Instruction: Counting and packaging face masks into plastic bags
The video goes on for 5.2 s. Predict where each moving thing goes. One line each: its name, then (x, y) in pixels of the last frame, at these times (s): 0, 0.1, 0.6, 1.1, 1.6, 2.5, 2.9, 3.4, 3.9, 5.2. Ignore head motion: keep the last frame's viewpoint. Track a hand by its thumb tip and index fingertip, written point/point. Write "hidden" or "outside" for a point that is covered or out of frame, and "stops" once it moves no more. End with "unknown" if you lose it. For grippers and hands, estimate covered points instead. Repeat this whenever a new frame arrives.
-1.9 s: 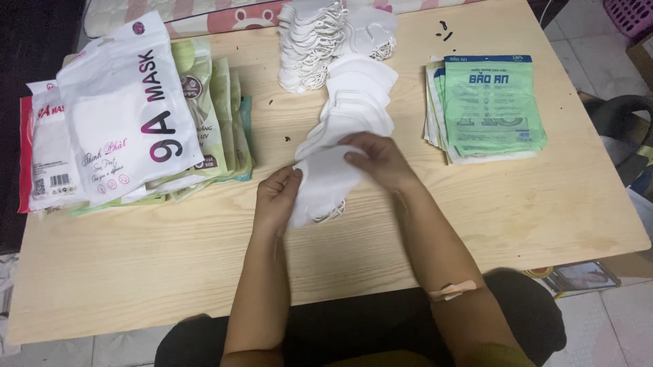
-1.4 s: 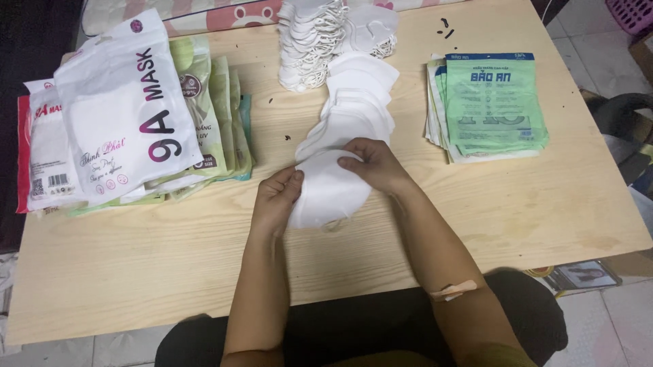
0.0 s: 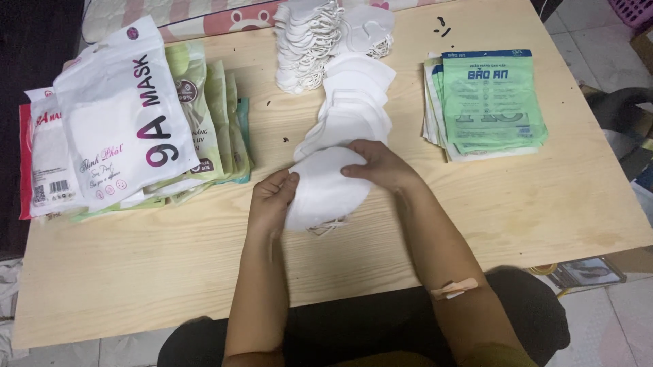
white folded face mask: hidden hidden (341, 131) (343, 135) (371, 118) (325, 189) hidden hidden hidden hidden
white folded face mask: hidden hidden hidden hidden hidden (341, 131) (341, 136) (366, 122) (326, 188) hidden
right hand: (339, 169)/(339, 155) (336, 171)/(338, 159) (347, 146)/(348, 138) (359, 144)/(367, 126) (401, 121)/(408, 112) (334, 178)/(335, 155) (360, 146)/(371, 126) (386, 122)/(396, 116) (339, 169)/(341, 159) (378, 127)/(381, 116)

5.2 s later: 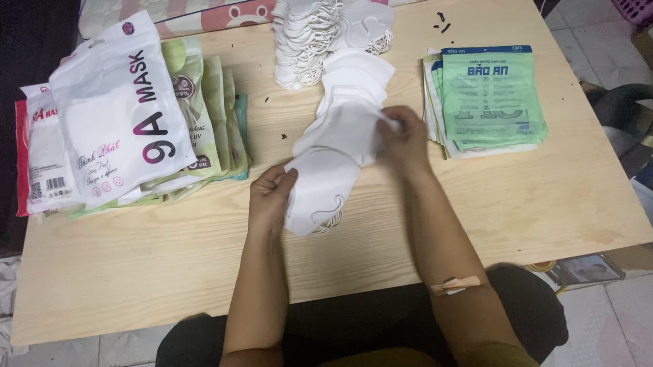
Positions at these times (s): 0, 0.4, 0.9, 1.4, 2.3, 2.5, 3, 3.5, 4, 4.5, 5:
white folded face mask: (350, 131) (363, 148) (355, 172) (324, 185) hidden hidden hidden hidden hidden hidden hidden
white folded face mask: hidden hidden hidden (338, 126) (336, 134) (337, 134) (350, 128) (326, 184) hidden hidden hidden
white folded face mask: hidden hidden hidden hidden hidden hidden hidden (337, 126) (336, 133) (345, 128) (325, 180)
right hand: (379, 123)/(382, 113) (376, 138)/(381, 128) (365, 158)/(367, 142) (335, 164)/(335, 145) (362, 142)/(373, 123) (361, 143)/(367, 130) (394, 112)/(395, 109) (343, 151)/(338, 145) (366, 134)/(377, 119) (385, 116)/(390, 109) (338, 162)/(336, 141)

